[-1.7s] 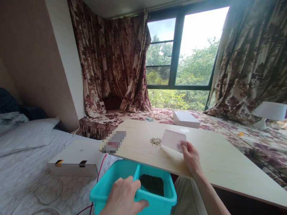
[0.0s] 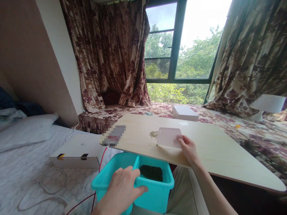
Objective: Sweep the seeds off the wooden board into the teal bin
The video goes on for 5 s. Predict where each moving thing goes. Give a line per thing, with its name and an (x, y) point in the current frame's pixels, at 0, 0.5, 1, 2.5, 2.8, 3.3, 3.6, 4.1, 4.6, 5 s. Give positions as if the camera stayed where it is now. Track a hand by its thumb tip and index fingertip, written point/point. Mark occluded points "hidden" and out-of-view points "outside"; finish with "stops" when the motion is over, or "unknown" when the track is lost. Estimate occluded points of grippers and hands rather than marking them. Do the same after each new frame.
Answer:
teal two-compartment bin: (134, 180) (133, 179) (132, 180) (128, 179) (126, 178) (126, 179) (138, 182) (154, 184) stops
translucent white plastic scraper: (169, 138) (167, 141) (171, 136) (162, 134) (158, 134) (154, 150) (176, 135) (171, 137) (166, 136) (171, 139)
left hand: (143, 186)/(137, 183) (142, 185)/(136, 183) (141, 186)/(135, 184) (137, 183)/(131, 182) (135, 182)/(130, 181) (136, 183)/(129, 182) (147, 191)/(139, 186) (166, 206)/(156, 193) stops
right hand: (178, 138)/(175, 137) (176, 142)/(173, 142) (178, 137)/(176, 136) (168, 134)/(167, 136) (164, 134)/(163, 135) (165, 148)/(162, 148) (183, 137)/(181, 137) (177, 139)/(176, 139) (172, 137)/(171, 137) (177, 141)/(176, 142)

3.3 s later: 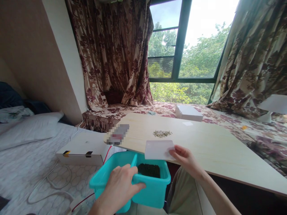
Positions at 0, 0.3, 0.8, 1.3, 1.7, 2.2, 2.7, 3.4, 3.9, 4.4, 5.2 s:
teal two-compartment bin: (131, 178) (143, 181) (159, 184) (159, 185) (160, 185) (160, 184) (141, 181) (139, 181) (140, 181) (140, 181) (135, 180)
translucent white plastic scraper: (160, 150) (182, 136) (176, 137) (171, 136) (176, 139) (160, 149) (179, 133) (180, 135) (183, 139) (180, 141) (168, 142)
left hand: (141, 182)/(135, 181) (152, 191)/(145, 186) (172, 207)/(161, 193) (172, 206)/(162, 193) (173, 206)/(163, 192) (172, 204)/(163, 190) (149, 188)/(143, 185) (148, 186)/(142, 184) (148, 186)/(143, 184) (147, 186)/(142, 184) (143, 184)/(136, 183)
right hand: (171, 149)/(167, 148) (190, 138)/(187, 137) (183, 140)/(181, 140) (178, 137)/(176, 138) (182, 142)/(181, 143) (170, 150)/(168, 151) (185, 135)/(184, 136) (187, 136)/(185, 136) (192, 140)/(189, 141) (189, 143)/(186, 143) (176, 143)/(173, 144)

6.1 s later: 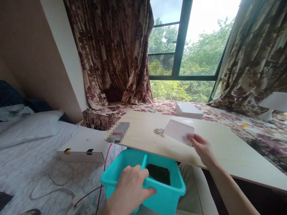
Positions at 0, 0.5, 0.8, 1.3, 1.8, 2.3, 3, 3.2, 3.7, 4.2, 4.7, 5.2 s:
teal two-compartment bin: (143, 180) (152, 181) (152, 182) (152, 182) (152, 182) (151, 182) (150, 182) (149, 181) (148, 181) (144, 179) (147, 180) (157, 182)
translucent white plastic scraper: (179, 132) (177, 134) (176, 134) (177, 135) (175, 134) (175, 134) (174, 136) (173, 136) (175, 137) (171, 137) (180, 136) (181, 135)
left hand: (152, 189)/(145, 184) (162, 196)/(153, 188) (162, 197)/(154, 188) (161, 195)/(154, 188) (162, 196)/(153, 188) (161, 195)/(153, 187) (160, 195)/(152, 187) (159, 193)/(151, 186) (158, 191)/(150, 185) (152, 187)/(145, 184) (156, 190)/(149, 185) (168, 200)/(158, 189)
right hand: (186, 135)/(184, 135) (185, 136)/(183, 137) (183, 136)/(182, 136) (184, 136)/(183, 137) (183, 135)/(181, 135) (183, 136)/(181, 136) (181, 137)/(179, 137) (181, 137)/(179, 137) (183, 138)/(180, 138) (180, 138)/(178, 138) (189, 139)/(187, 138) (188, 137)/(186, 136)

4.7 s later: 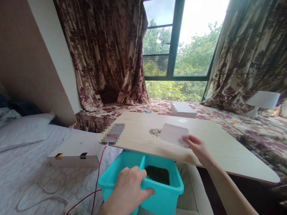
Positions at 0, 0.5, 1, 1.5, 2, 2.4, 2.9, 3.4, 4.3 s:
teal two-compartment bin: (141, 180) (152, 182) (155, 183) (159, 183) (143, 182) (137, 181) stops
translucent white plastic scraper: (174, 135) (175, 134) (173, 135) (161, 147) (172, 132) (171, 133) stops
left hand: (151, 190)/(143, 185) (162, 199)/(153, 189) (166, 198)/(157, 187) (172, 199)/(161, 186) (153, 192)/(145, 187) (146, 188)/(140, 185) (145, 186)/(140, 185) (147, 186)/(140, 185) (147, 188)/(140, 186)
right hand: (182, 137)/(180, 137) (182, 136)/(180, 135) (180, 137)/(178, 136) (172, 149)/(168, 148) (180, 133)/(178, 133) (178, 134)/(176, 134) (180, 135)/(178, 136) stops

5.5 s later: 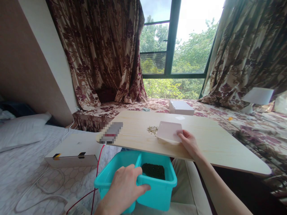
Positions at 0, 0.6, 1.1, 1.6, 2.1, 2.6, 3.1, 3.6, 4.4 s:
translucent white plastic scraper: (170, 131) (168, 131) (167, 131) (167, 132) (166, 133) (166, 141) (169, 129) (166, 129) (169, 132)
right hand: (177, 132)/(175, 133) (176, 132)/(175, 132) (176, 131)/(174, 133) (175, 132)/(173, 133) (175, 132)/(172, 133) (176, 140)/(173, 139) (176, 130)/(174, 131) (174, 130)/(172, 130) (176, 132)/(175, 132)

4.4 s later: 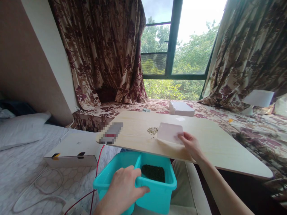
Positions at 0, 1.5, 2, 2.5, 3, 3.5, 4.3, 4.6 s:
teal two-compartment bin: (136, 180) (136, 180) (135, 178) (154, 181) (156, 182) (155, 182) (155, 181) (141, 178)
translucent white plastic scraper: (170, 133) (166, 133) (162, 140) (171, 132) (169, 135) (167, 136) (156, 148) (171, 130)
left hand: (144, 187)/(138, 184) (144, 186)/(137, 183) (144, 183)/(136, 181) (166, 196)/(156, 185) (168, 197)/(158, 185) (167, 196)/(157, 184) (165, 193)/(156, 183) (150, 187)/(142, 183)
right hand: (177, 134)/(176, 133) (173, 133)/(171, 134) (171, 140)/(168, 140) (178, 133)/(177, 133) (176, 136)/(174, 135) (175, 138)/(172, 138) (167, 146)/(163, 145) (178, 132)/(176, 132)

